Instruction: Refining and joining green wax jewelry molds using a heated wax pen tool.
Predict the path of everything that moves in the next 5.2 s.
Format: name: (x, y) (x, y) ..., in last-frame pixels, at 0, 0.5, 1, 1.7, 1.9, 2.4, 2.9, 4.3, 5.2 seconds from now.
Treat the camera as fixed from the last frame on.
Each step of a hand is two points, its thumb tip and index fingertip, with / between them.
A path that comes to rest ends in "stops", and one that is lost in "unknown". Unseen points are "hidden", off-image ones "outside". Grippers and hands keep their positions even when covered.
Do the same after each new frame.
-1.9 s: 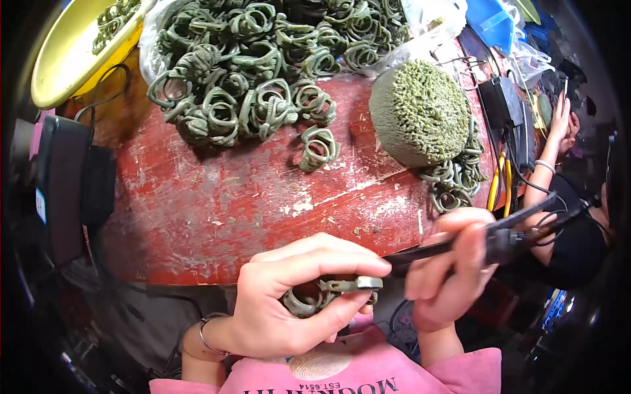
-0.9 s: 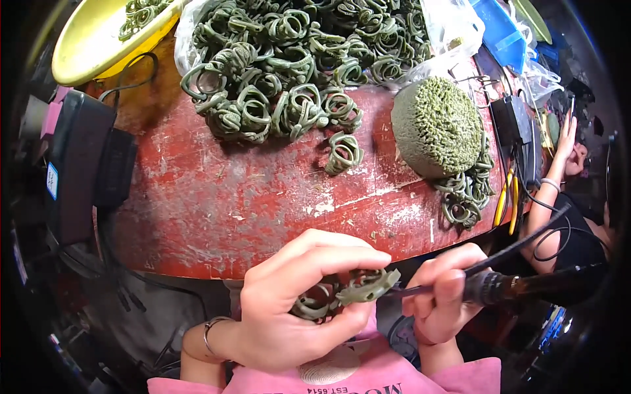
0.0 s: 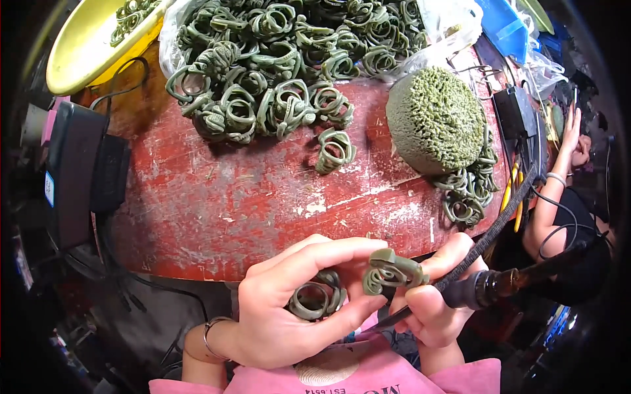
black heated wax pen: (483, 288) (491, 301) (484, 269) (410, 261) (402, 263) (400, 262) (401, 259) (400, 260) (413, 259)
flat metal scraping blade: (465, 264) (475, 273) (469, 248) (429, 260) (423, 268) stops
green wax ring mold: (392, 273) (400, 291) (371, 261) (316, 213) (317, 214) (318, 215) (316, 213) hidden (323, 217)
bunch of green wax ring molds: (317, 296) (314, 307) (290, 277) (258, 260) (258, 265) (258, 267) (257, 266) hidden (263, 269)
left hand: (374, 300)/(373, 246) (375, 313)/(381, 261) (348, 275)/(358, 250) (295, 231)/(298, 205) (288, 234)/(293, 205) (291, 237)/(290, 205) (289, 234)/(287, 204) unknown
right hand: (404, 292)/(416, 271) (433, 313)/(442, 273) (412, 268)/(413, 235) (373, 286)/(403, 246) (367, 289)/(400, 253) (364, 284)/(402, 251) (363, 282)/(401, 250) (364, 278)/(400, 252) (389, 268)/(407, 252)

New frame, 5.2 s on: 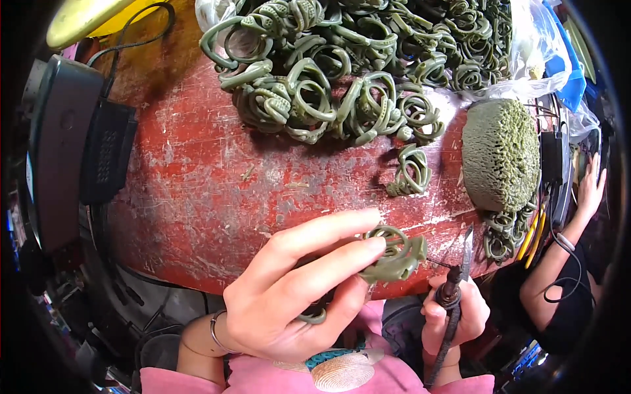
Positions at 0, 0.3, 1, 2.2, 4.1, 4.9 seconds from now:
black heated wax pen: (449, 293) (446, 293) (447, 295) (457, 299) (440, 293) (436, 291)
green wax ring mold: (394, 256) (392, 254) (381, 245) (394, 333) (367, 278) (372, 281)
bunch of green wax ring molds: (314, 309) (311, 308) (302, 294) (295, 351) (318, 297) (325, 303)
left hand: (351, 272)/(366, 243) (352, 274)/(363, 239) (344, 266)/(354, 231) (361, 351)/(371, 304) (368, 273)/(362, 258) (365, 271)/(374, 246)
right hand: (428, 301)/(440, 281) (408, 305)/(437, 279) (427, 308)/(438, 279) (441, 320)/(441, 285) (417, 306)/(440, 280) (401, 308)/(438, 281)

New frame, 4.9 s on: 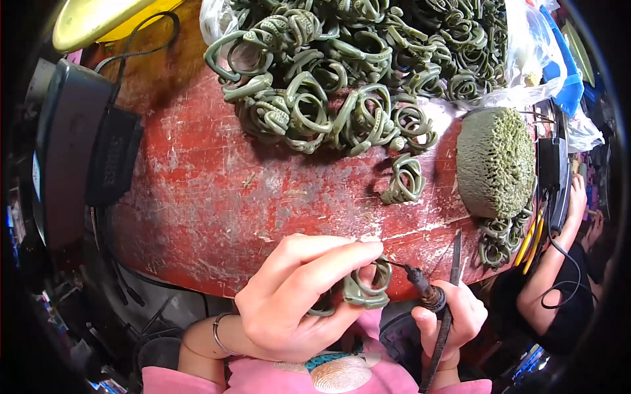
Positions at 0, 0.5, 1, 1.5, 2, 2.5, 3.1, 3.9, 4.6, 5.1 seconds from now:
black heated wax pen: (431, 295) (432, 296) (442, 298) (453, 319) (448, 310) (472, 316) (472, 316) (536, 326) (532, 320) (525, 343)
flat metal scraping blade: (449, 310) (450, 310) (453, 312) (459, 311) (455, 306) (473, 322) (470, 321) (515, 313) (513, 309) (514, 325)
green wax ring mold: (367, 284) (367, 284) (366, 281) (389, 286) (408, 285) (424, 298) (422, 306) (429, 305) (428, 305) (427, 316)
bunch of green wax ring molds: (321, 304) (323, 305) (320, 303) (346, 312) (328, 296) (345, 330) (357, 350) (370, 335) (364, 321) (357, 339)
left hand: (361, 275)/(368, 250) (365, 276)/(370, 252) (369, 274)/(365, 249) (366, 297)/(401, 250) (378, 283)/(375, 259) (394, 317)/(398, 307) (396, 325)/(410, 320) (393, 312)/(416, 302) (393, 303)/(424, 297) (382, 318)/(421, 312)
right hand: (396, 311)/(433, 286) (396, 310)/(432, 286) (410, 312)/(432, 290) (391, 335)/(417, 288) (401, 310)/(422, 282) (434, 316)/(448, 297) (437, 309)/(440, 300) (517, 316)/(490, 305) (509, 309)/(484, 297) (511, 324)/(488, 308)

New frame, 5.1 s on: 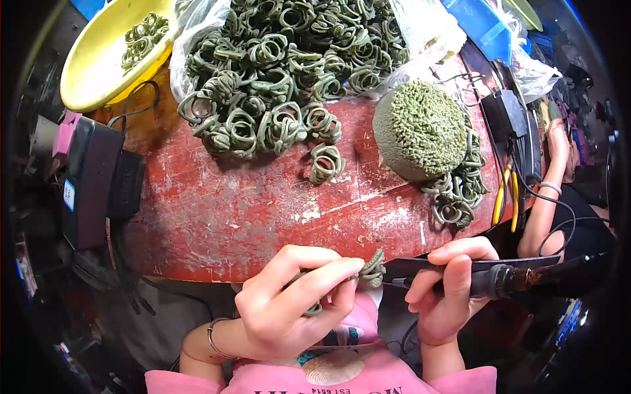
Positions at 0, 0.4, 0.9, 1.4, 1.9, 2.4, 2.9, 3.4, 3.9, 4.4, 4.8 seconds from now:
black heated wax pen: (498, 282) (495, 290) (502, 280) (497, 284) (511, 272) (379, 196) (412, 233) (437, 267) (443, 261) (491, 262) (502, 274)
flat metal scraping blade: (473, 264) (474, 272) (474, 261) (470, 263) (471, 261) (387, 165) (414, 195) (452, 222) (453, 222) (462, 235) (463, 247)
green wax ring mold: (372, 270) (372, 267) (371, 260) (368, 255) (373, 266) (296, 248) (268, 227) hidden hidden hidden hidden
bunch of green wax ring molds: (310, 295) (307, 285) (303, 282) (301, 276) (292, 286) (266, 268) (263, 246) (294, 263) (294, 243) (290, 245) (296, 253)
green wax ring mold: (325, 164) (325, 164) (325, 164) (325, 164) (325, 164) (325, 164) (340, 207) (381, 249) (362, 254) (341, 245) (350, 269)
left hand: (335, 280)/(356, 262) (338, 275)/(358, 259) (334, 273)/(357, 256) (334, 267)/(351, 247) (336, 276)/(353, 258) (273, 242)/(288, 236) (274, 229)/(284, 210) (340, 266)/(346, 226) (336, 241)/(344, 222) (328, 236)/(336, 233) (340, 252)/(351, 240)
right hand: (463, 261)/(438, 254) (455, 269)/(429, 259) (474, 255)/(442, 252) (456, 261)/(427, 254) (496, 264)/(452, 255) (341, 202)/(348, 169) (355, 232)/(355, 208) (357, 275)/(366, 251) (383, 256)/(377, 233) (443, 255)/(454, 234) (463, 255)/(462, 246)

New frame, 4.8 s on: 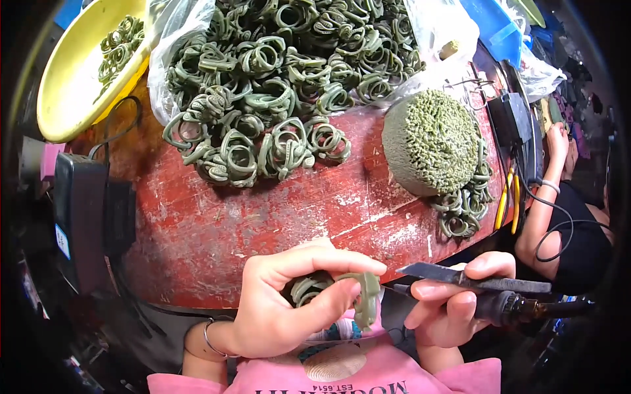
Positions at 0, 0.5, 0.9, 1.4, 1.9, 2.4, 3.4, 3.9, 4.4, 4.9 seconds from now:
black heated wax pen: (506, 308) (503, 322) (498, 310) (497, 297) (494, 313) (501, 306) (444, 275) (403, 274) stops
flat metal scraping blade: (473, 281) (476, 298) (474, 291) (471, 278) (470, 294) (475, 267) (463, 277) (426, 277) stops
bunch of green wax ring molds: (311, 290) (317, 319) (318, 314) (313, 287) (318, 294) (315, 298) (298, 266) (291, 262) stops
green wax ring mold: (364, 297) (371, 317) (366, 313) (363, 293) (365, 288) (360, 284) (334, 256) (336, 249) stops
left hand: (356, 288)/(365, 272) (342, 303)/(380, 284) (339, 294)/(381, 281) (360, 282)/(367, 266) (356, 282)/(368, 264) (355, 280)/(365, 257) (333, 243)/(336, 232) (322, 243)/(330, 229) (323, 244)/(331, 229) (322, 237)/(322, 230)
right hand: (474, 296)/(471, 274) (483, 309)/(464, 282) (480, 299)/(462, 278) (482, 280)/(461, 264) (460, 301)/(450, 287) (465, 279)/(473, 266) (419, 281)/(442, 260) (374, 290)/(404, 266) stops

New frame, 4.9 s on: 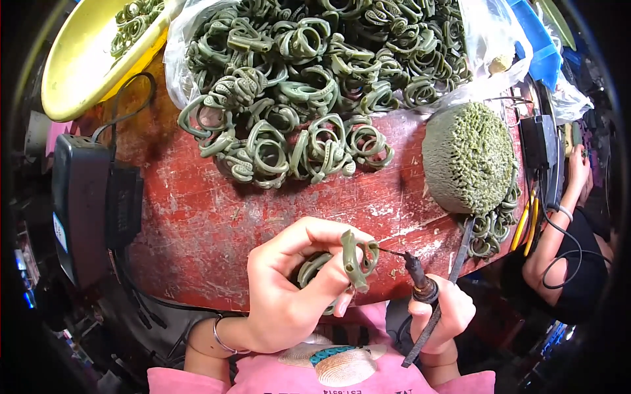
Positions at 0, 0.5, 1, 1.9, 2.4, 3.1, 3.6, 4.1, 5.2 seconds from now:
black heated wax pen: (424, 289) (424, 288) (425, 289) (429, 322) (459, 325) (493, 318) (506, 292) (511, 329) (507, 333)
flat metal scraping blade: (447, 294) (447, 293) (448, 294) (443, 315) (458, 316) (475, 297) (490, 276) (490, 311) (479, 311)
bunch of green wax ring molds: (314, 272) (317, 272) (315, 273) (325, 306) (323, 305) (305, 308) (303, 310) (308, 330) (325, 298)
green wax ring mold: (359, 259) (364, 262) (362, 262) (391, 288) (408, 293) (392, 298) (388, 294) (397, 310) (373, 295)
left hand: (355, 252)/(354, 242) (356, 255)/(359, 244) (357, 255)/(359, 243) (349, 275)/(372, 247) (358, 295)/(379, 264) (365, 300)/(373, 283) (353, 298)/(349, 283) (372, 318)/(358, 298) (379, 297)/(371, 266)
right hand: (390, 304)/(423, 280) (390, 305)/(423, 278) (393, 304)/(422, 279) (365, 321)/(408, 289) (405, 321)/(440, 300) (446, 326)/(441, 323) (473, 269)/(463, 248) (499, 322)/(470, 299) (488, 320)/(460, 293)

